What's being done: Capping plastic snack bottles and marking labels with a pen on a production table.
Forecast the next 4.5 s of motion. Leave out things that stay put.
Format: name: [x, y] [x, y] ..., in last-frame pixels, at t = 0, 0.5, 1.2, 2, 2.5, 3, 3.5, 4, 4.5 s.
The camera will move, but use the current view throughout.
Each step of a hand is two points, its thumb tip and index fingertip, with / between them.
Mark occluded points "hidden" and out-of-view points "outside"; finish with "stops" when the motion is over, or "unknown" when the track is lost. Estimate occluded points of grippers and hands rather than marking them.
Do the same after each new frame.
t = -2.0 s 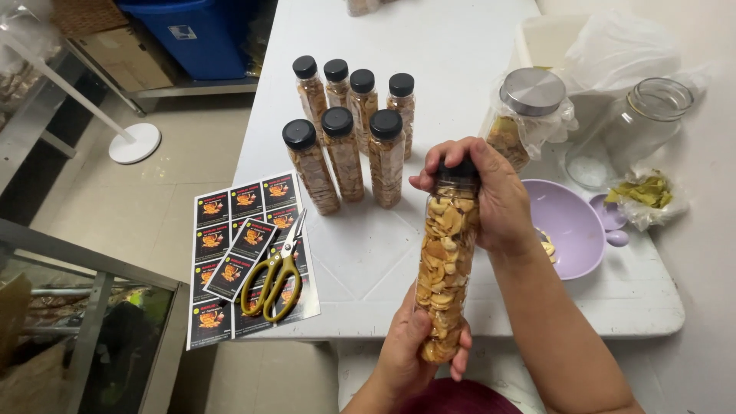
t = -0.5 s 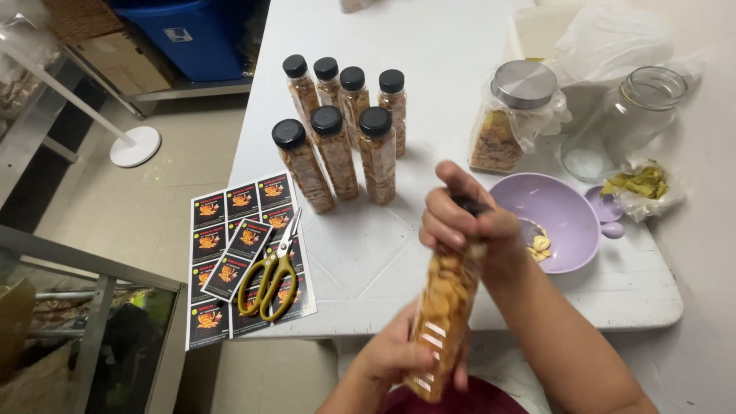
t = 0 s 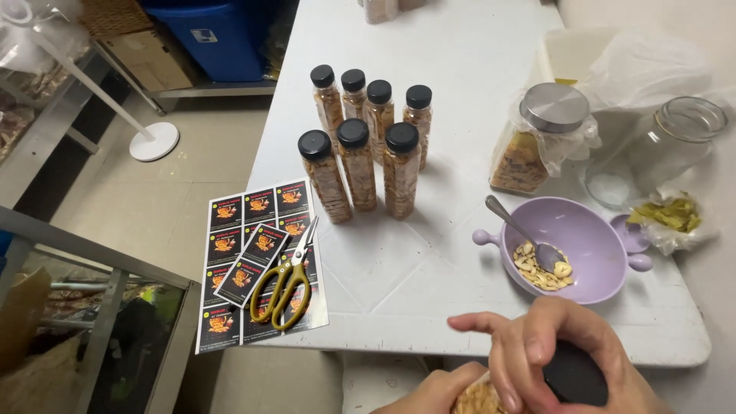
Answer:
tall black-capped snack bottle: [523, 389] [457, 237] [442, 183] [435, 173] stops
small black-capped snack bottle: [417, 122] [417, 122] [417, 122] [413, 110] [572, 110] [484, 326] [448, 280] [448, 319] [438, 269]
left hand: outside/[512, 395] [447, 278]/[439, 244] [435, 243]/[415, 207] [411, 282]/[404, 256] [468, 275]/[445, 220] [482, 330]/[479, 279] [458, 301]/[428, 251] [419, 310]/[475, 320] [450, 265]/[428, 231]
right hand: [551, 409]/[541, 356] [455, 201]/[470, 178] [421, 179]/[437, 143] [407, 121]/[400, 83] [568, 63]/[581, 36] [490, 216]/[481, 254] [460, 204]/[447, 239] [487, 275]/[422, 214] [423, 297]/[429, 243]

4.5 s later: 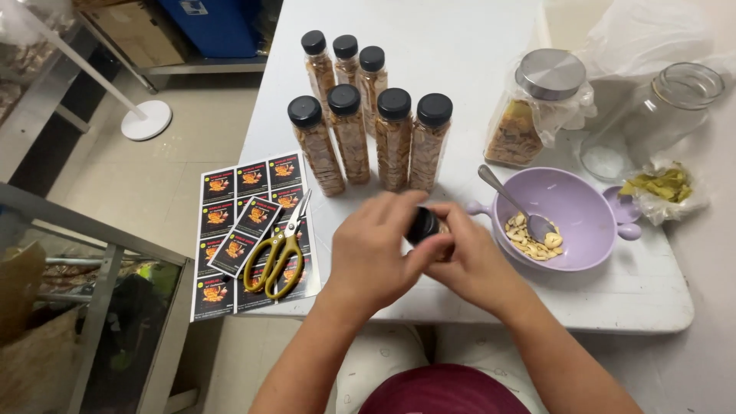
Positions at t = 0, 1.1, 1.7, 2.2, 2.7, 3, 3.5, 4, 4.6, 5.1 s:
small black-capped snack bottle: [427, 232] [415, 276] [402, 240] [446, 304] [475, 332] [452, 272] [432, 218] [458, 162] stops
small black-capped snack bottle: [320, 66] [320, 66] [320, 66] [320, 66] [320, 66] [320, 66] [320, 66] [320, 66] [203, 70] [382, 258]
left hand: [440, 230]/[419, 197] [393, 224]/[386, 232] [418, 254]/[417, 223] unknown
right hand: [414, 267]/[421, 214] [431, 323]/[415, 277] [425, 267]/[418, 243] [497, 304]/[440, 261] [479, 276]/[471, 244] [447, 229]/[457, 215] [431, 207]/[436, 182] [445, 168]/[469, 130] [437, 207]/[457, 157] [384, 299]/[387, 234]

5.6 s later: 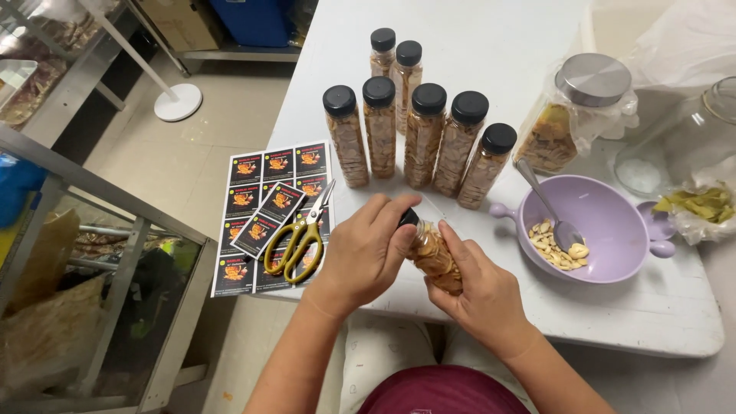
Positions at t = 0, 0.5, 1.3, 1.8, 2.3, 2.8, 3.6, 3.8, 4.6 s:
small black-capped snack bottle: [434, 253] [434, 263] [450, 310] [471, 273] [501, 347] [485, 306] [444, 178] stops
small black-capped snack bottle: [382, 54] [382, 54] [382, 54] [382, 54] [382, 54] [382, 54] [382, 54] [382, 54] [280, 49]
left hand: [409, 226]/[415, 198] [408, 229]/[425, 203] [442, 252]/[431, 249] [459, 302]/[459, 291] [470, 404]/[518, 383] [485, 353]/[468, 324] [436, 202]/[409, 156] [355, 55]/[354, 47] [272, 35]/[253, 2]
right hand: [432, 280]/[443, 227] [422, 302]/[427, 235] [443, 358]/[431, 323] [507, 249]/[466, 220] [549, 324]/[518, 287] [493, 275]/[500, 270] [428, 191]/[450, 142] [432, 187]/[443, 143] [464, 237]/[478, 209]

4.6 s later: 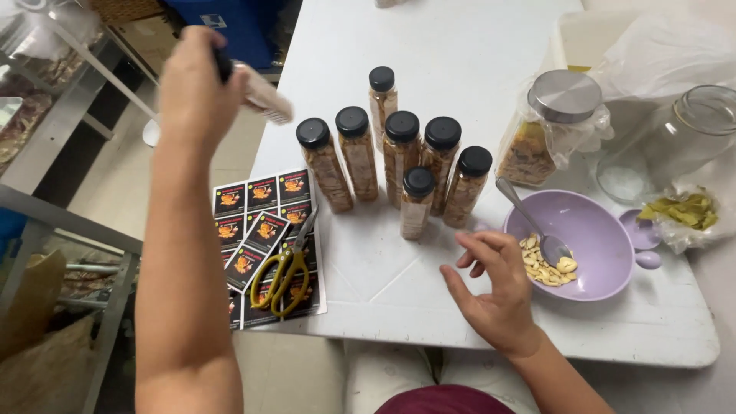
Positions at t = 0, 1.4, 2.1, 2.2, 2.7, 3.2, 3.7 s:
small black-capped snack bottle: [251, 87] [419, 309] [456, 350] [454, 339] [481, 363] [464, 345] [447, 311]
left hand: [241, 74]/[219, 44] [399, 331]/[429, 263] [435, 368]/[486, 359] [463, 377]/[478, 350] outside/[506, 396] [476, 406]/[466, 368] [446, 354]/[438, 324]
right hand: [447, 266]/[458, 239] [430, 350]/[405, 323] [494, 260]/[468, 247] [458, 268]/[442, 245] [544, 297]/[514, 255] [472, 290]/[464, 270] [450, 262]/[449, 250]

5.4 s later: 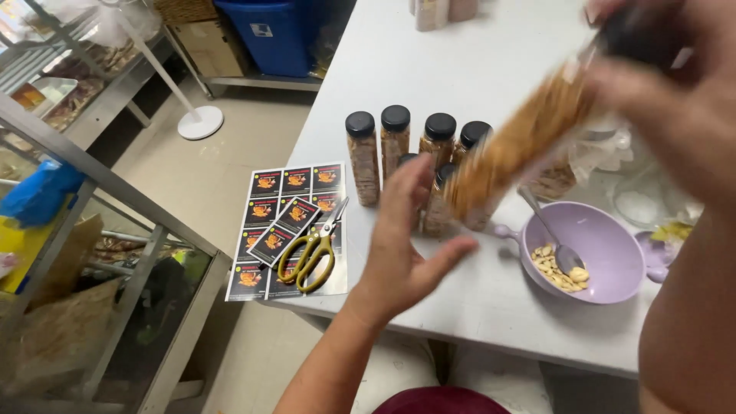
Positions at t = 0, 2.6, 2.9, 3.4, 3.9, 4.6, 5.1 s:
small black-capped snack bottle: hidden [498, 352] [483, 338] [460, 286] [369, 190] [381, 193] [381, 193]
purple bowl with snack pieces: [583, 252] [583, 252] [583, 252] [583, 252] [583, 252] [588, 259] [533, 314]
metal spoon: [549, 231] [549, 231] [549, 231] [549, 231] [549, 231] [549, 231] [489, 295]
left hand: [469, 241]/[435, 167] [504, 399]/[506, 379] [485, 381]/[482, 357] [447, 323]/[439, 289] [391, 217]/[369, 198] [400, 238]/[379, 211] [501, 366]/[494, 270]

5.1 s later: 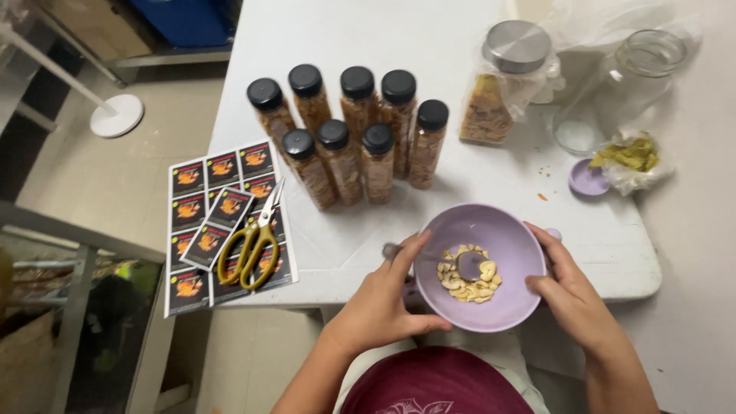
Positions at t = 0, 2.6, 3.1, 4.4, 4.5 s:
yellow-handled scissors: [253, 240] [253, 240] [259, 229] [176, 239] [191, 219]
strip of two black labels: [217, 228] [217, 228] [217, 228] [275, 269] [322, 260]
left hand: [449, 330]/[431, 235] outside [262, 260]/[248, 238] [186, 254]/[160, 229] [198, 239]/[181, 213]
right hand: [533, 283]/[523, 227] [283, 300]/[270, 280] [275, 260]/[261, 238] [288, 238]/[279, 209] [331, 234]/[325, 213]

